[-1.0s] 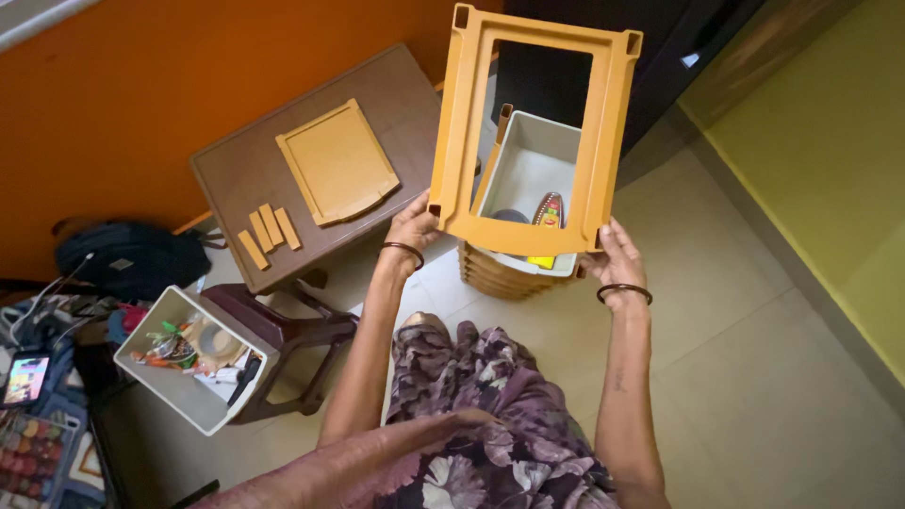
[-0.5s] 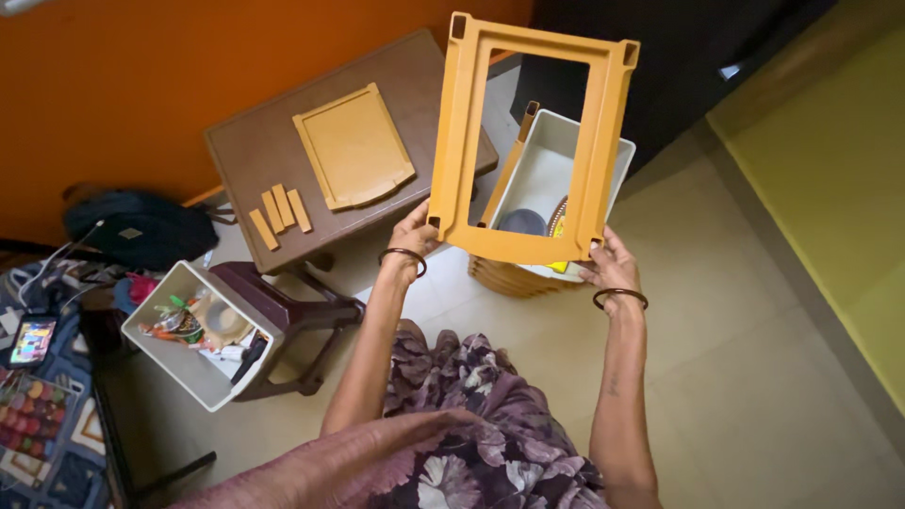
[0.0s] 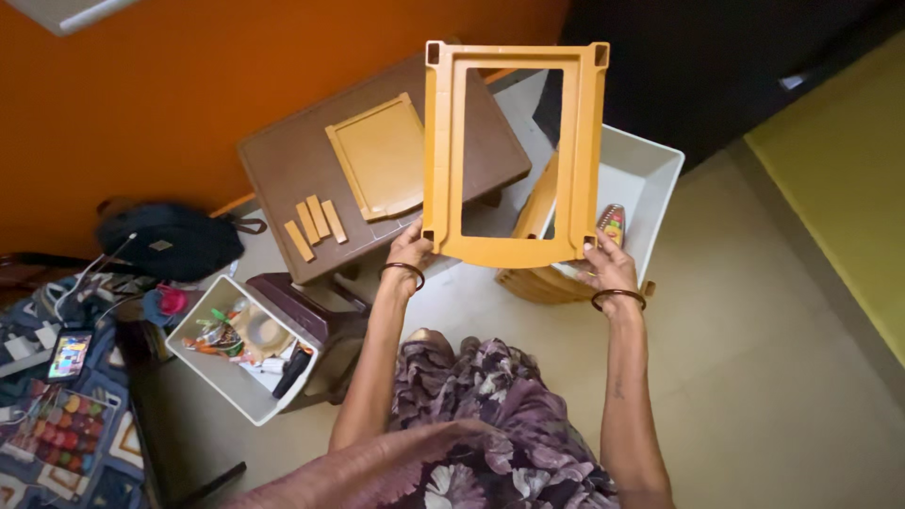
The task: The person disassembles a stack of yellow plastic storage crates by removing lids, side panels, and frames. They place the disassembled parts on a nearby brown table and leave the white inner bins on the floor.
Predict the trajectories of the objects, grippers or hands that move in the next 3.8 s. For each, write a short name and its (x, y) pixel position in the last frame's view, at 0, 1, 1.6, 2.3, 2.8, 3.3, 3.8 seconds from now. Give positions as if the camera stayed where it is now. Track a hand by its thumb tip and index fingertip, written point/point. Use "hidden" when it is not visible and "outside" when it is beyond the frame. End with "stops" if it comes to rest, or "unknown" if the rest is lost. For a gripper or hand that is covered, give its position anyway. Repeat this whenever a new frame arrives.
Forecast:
yellow plastic crate frame: (512, 150) (363, 208) (338, 211) (347, 209) (342, 210) (335, 209) (342, 175)
left hand: (431, 246)/(430, 213) (337, 296)/(332, 278) (333, 298)/(331, 285) (337, 269)/(331, 258) (329, 264)/(327, 255) (319, 259)/(310, 249) (346, 284)/(328, 275)
right hand: (587, 247)/(592, 229) (454, 263)/(462, 253) (425, 256)/(428, 249) (420, 223)/(421, 221) (413, 223)/(416, 226) (401, 235)/(413, 230) (420, 284)/(422, 278)

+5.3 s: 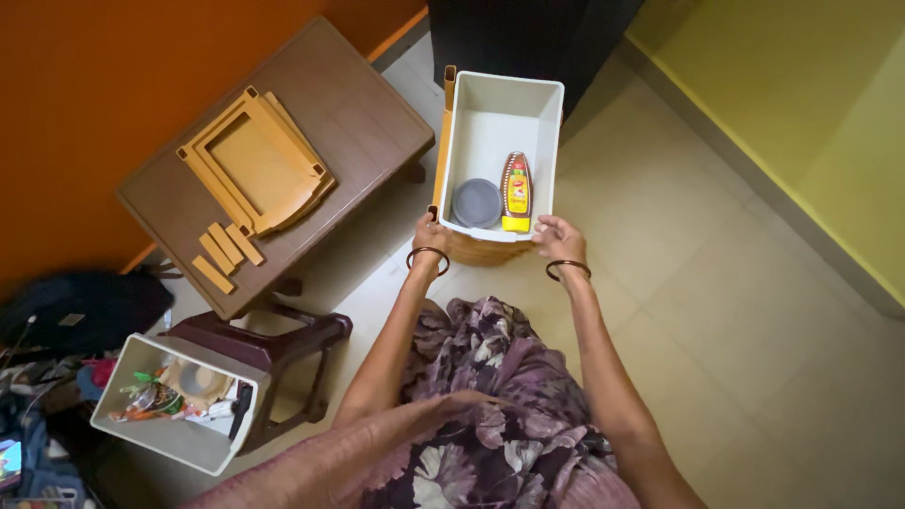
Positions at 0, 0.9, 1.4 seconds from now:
left hand: (448, 224)/(438, 213) (456, 218)/(438, 212) (476, 217)/(470, 218)
right hand: (543, 228)/(540, 220) (583, 215)/(590, 201) (579, 221)/(579, 204)

